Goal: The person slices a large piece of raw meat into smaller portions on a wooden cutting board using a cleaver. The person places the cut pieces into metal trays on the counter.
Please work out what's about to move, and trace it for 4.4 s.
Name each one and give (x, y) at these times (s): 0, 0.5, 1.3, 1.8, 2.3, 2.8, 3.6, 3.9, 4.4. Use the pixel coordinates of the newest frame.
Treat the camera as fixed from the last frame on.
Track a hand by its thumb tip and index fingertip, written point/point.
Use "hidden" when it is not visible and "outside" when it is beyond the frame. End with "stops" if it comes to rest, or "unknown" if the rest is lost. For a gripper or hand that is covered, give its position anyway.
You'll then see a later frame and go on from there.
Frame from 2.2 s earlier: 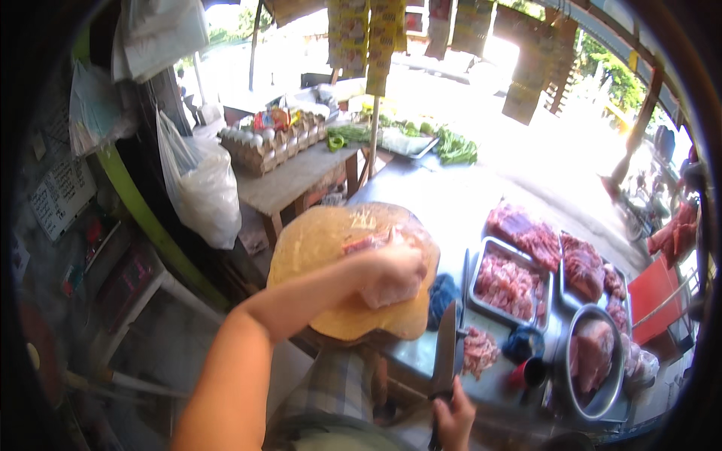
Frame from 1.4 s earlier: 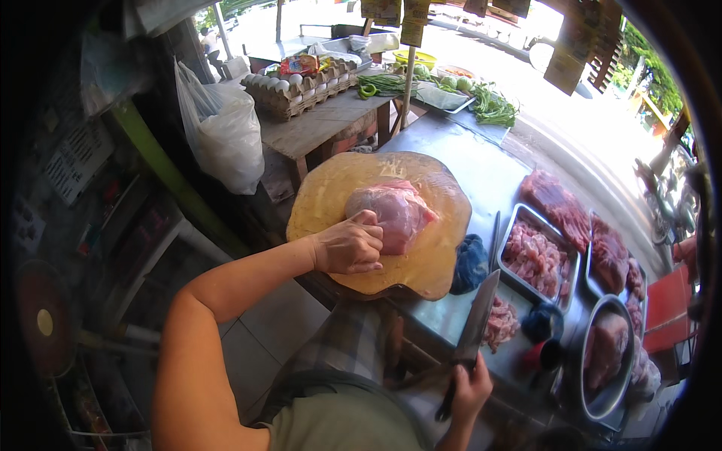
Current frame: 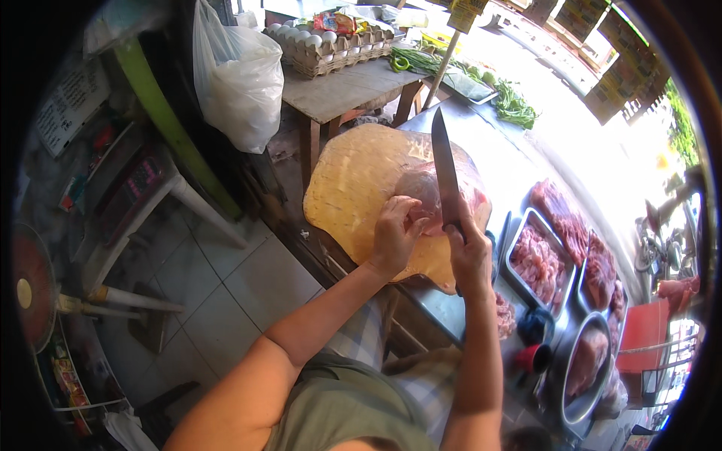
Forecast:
large knife with black handle: (449, 192) (444, 203) (440, 263) (461, 223) (435, 196) (434, 240) (424, 198) (427, 226) (441, 207)
left hand: (422, 220)/(418, 203) (433, 218)/(422, 207) (420, 209)/(418, 204) (419, 200)/(418, 197) (420, 210)/(416, 210) (404, 205)/(404, 206) (402, 200)/(403, 201) (394, 198)/(396, 201) (401, 194)/(394, 192)
right hand: (452, 229)/(461, 197) (448, 246)/(457, 212) (453, 311)/(456, 276) (459, 267)/(473, 233) (442, 235)/(449, 200) (449, 289)/(451, 252) (432, 236)/(436, 199) (441, 275)/(442, 237) (451, 259)/(457, 217)

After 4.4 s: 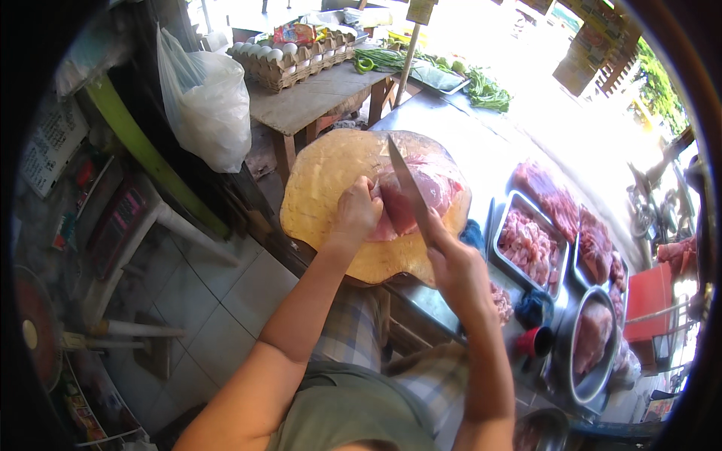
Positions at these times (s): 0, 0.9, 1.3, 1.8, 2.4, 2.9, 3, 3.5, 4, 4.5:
large knife with black handle: (415, 203) (382, 193) (380, 189) (407, 239) (421, 202) (458, 252) (453, 277) (417, 284) (413, 266) (412, 258)
large chunk of raw meat: (425, 194) (419, 193) (418, 191) (418, 194) (428, 181) (437, 173) stops
small slice of raw meat: hidden hidden (368, 221) (320, 191) (352, 211) (403, 235) (400, 235) (394, 231) (390, 231) (389, 232)
left hand: (378, 195)/(371, 193) (370, 201)/(362, 202) (358, 205)/(357, 208) (328, 180)/(331, 183) (349, 205)/(347, 191) (402, 230)/(400, 208) (392, 224)/(387, 202) (411, 230)/(394, 191) (401, 227)/(389, 190) (400, 228)/(388, 189)
right hand: (432, 253)/(432, 210) (400, 239)/(391, 206) (398, 232)/(392, 198) (433, 288)/(426, 255) (444, 244)/(436, 213) (456, 285)/(469, 251) (452, 308)/(464, 275) (415, 323)/(428, 289) (406, 298)/(420, 269) (410, 288)/(420, 260)

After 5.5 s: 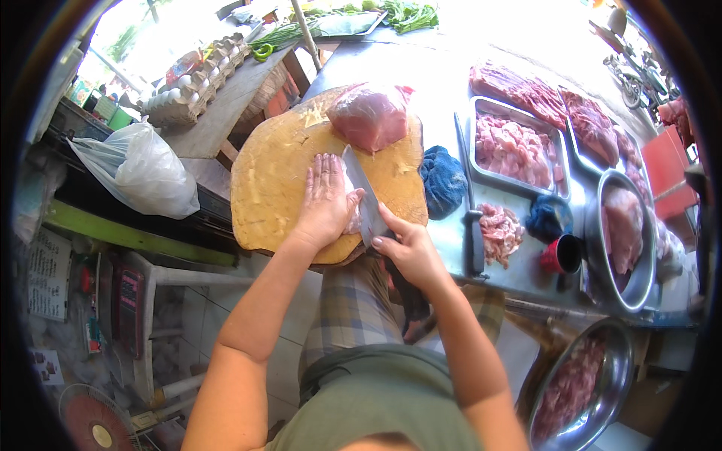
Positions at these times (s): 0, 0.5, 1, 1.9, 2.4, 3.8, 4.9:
large knife with black handle: (371, 216) (373, 233) (365, 229) (362, 267) (347, 217) (398, 201) (353, 220)
small slice of raw meat: (350, 201) (351, 197) (346, 184) (344, 192) (344, 196) (335, 189) (315, 195)
left hand: (358, 190)/(332, 156) (357, 196)/(334, 158) (361, 191)/(332, 155) (318, 176)/(315, 164) (324, 173)/(321, 169) (342, 206)/(338, 191) (284, 228)/(291, 213)
right hand: (373, 239)/(376, 202) (380, 259)/(382, 225) (376, 257)/(377, 223) (379, 315)/(380, 267) (362, 263)/(360, 219) (402, 230)/(406, 185) (379, 261)/(368, 211)

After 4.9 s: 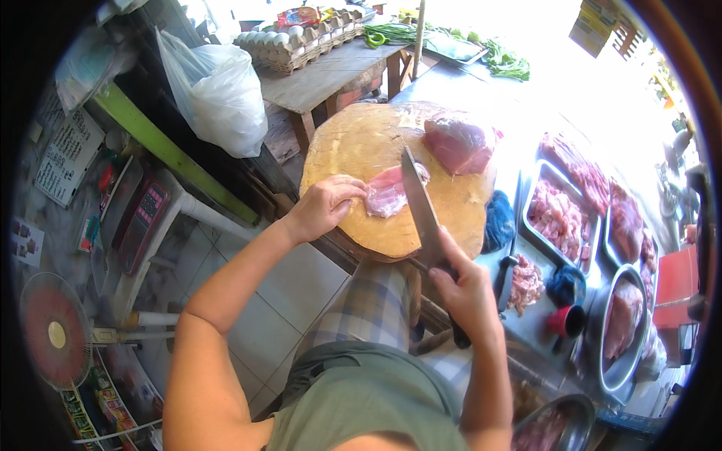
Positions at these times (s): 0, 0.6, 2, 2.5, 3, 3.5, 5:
large knife with black handle: (426, 225) (381, 185) (408, 211) (380, 164) (427, 224) (400, 171) (455, 219)
small slice of raw meat: (393, 189) (402, 184) (398, 192) (400, 179) (396, 186) (404, 177) (396, 194)
left hand: (350, 207)/(363, 196) (376, 201)/(375, 195) (382, 200)/(380, 188) (382, 197)/(379, 193) (383, 195)/(381, 188) (397, 189)/(398, 184) (392, 174)/(404, 173)
right hand: (434, 269)/(442, 223) (393, 232)/(391, 193) (423, 261)/(421, 218) (397, 211)/(392, 176) (448, 288)/(446, 243) (422, 220)/(414, 186) (454, 263)/(467, 221)

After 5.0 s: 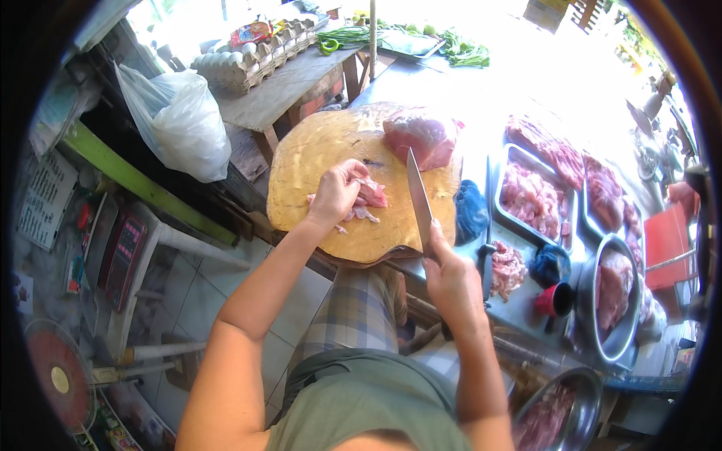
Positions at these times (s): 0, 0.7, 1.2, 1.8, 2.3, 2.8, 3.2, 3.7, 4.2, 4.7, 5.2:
large knife with black handle: (423, 216) (387, 220) (377, 185) (414, 210) (337, 205) (497, 252) (560, 292) (550, 288) (509, 282) (497, 262) (455, 212)
large chunk of raw meat: (422, 138) (422, 138) (422, 138) (422, 138) (422, 138) (422, 138) (422, 138) (422, 138) (425, 150) (402, 161) (402, 155)
small slice of raw meat: (363, 198) (372, 207) (366, 204) (345, 201) (325, 197) (329, 168) hidden hidden hidden hidden hidden
left hand: (356, 180)/(368, 177) (369, 197)/(371, 193) (372, 197)/(370, 192) (318, 193)/(315, 173) (329, 185)/(320, 171) (317, 148)/(328, 135) (552, 126)/(555, 126) (471, 156)/(457, 143) (448, 154)/(438, 138) (434, 169)/(429, 148) (371, 129)/(373, 123)
right hand: (427, 261)/(435, 217) (401, 275)/(404, 234) (390, 229)/(387, 193) (432, 265)/(429, 227) (345, 264)/(345, 226) (482, 291)/(504, 255) (541, 325)/(567, 302) (531, 316)/(551, 294) (490, 315)/(497, 299) (480, 299)/(485, 278) (454, 254)/(470, 220)

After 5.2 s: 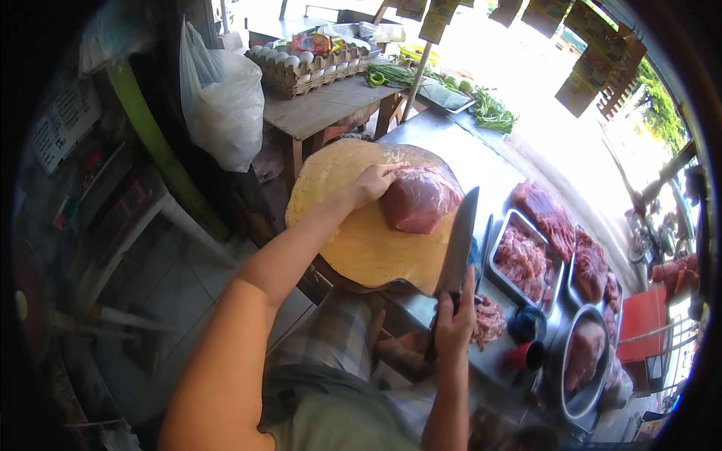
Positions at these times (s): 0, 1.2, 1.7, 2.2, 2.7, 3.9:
large knife with black handle: (456, 259) (418, 199) (408, 256) (439, 221) (410, 185) (399, 166)
left hand: (396, 167)/(398, 162) (420, 203)/(394, 170) (416, 195)/(394, 166) (399, 189)/(398, 190) (400, 189)/(401, 192) (391, 181)/(387, 182)
right hand: (447, 296)/(467, 269) (419, 249)/(430, 214) (417, 306)/(423, 268) (433, 263)/(448, 229) (408, 220)/(418, 190) (398, 208)/(407, 183)

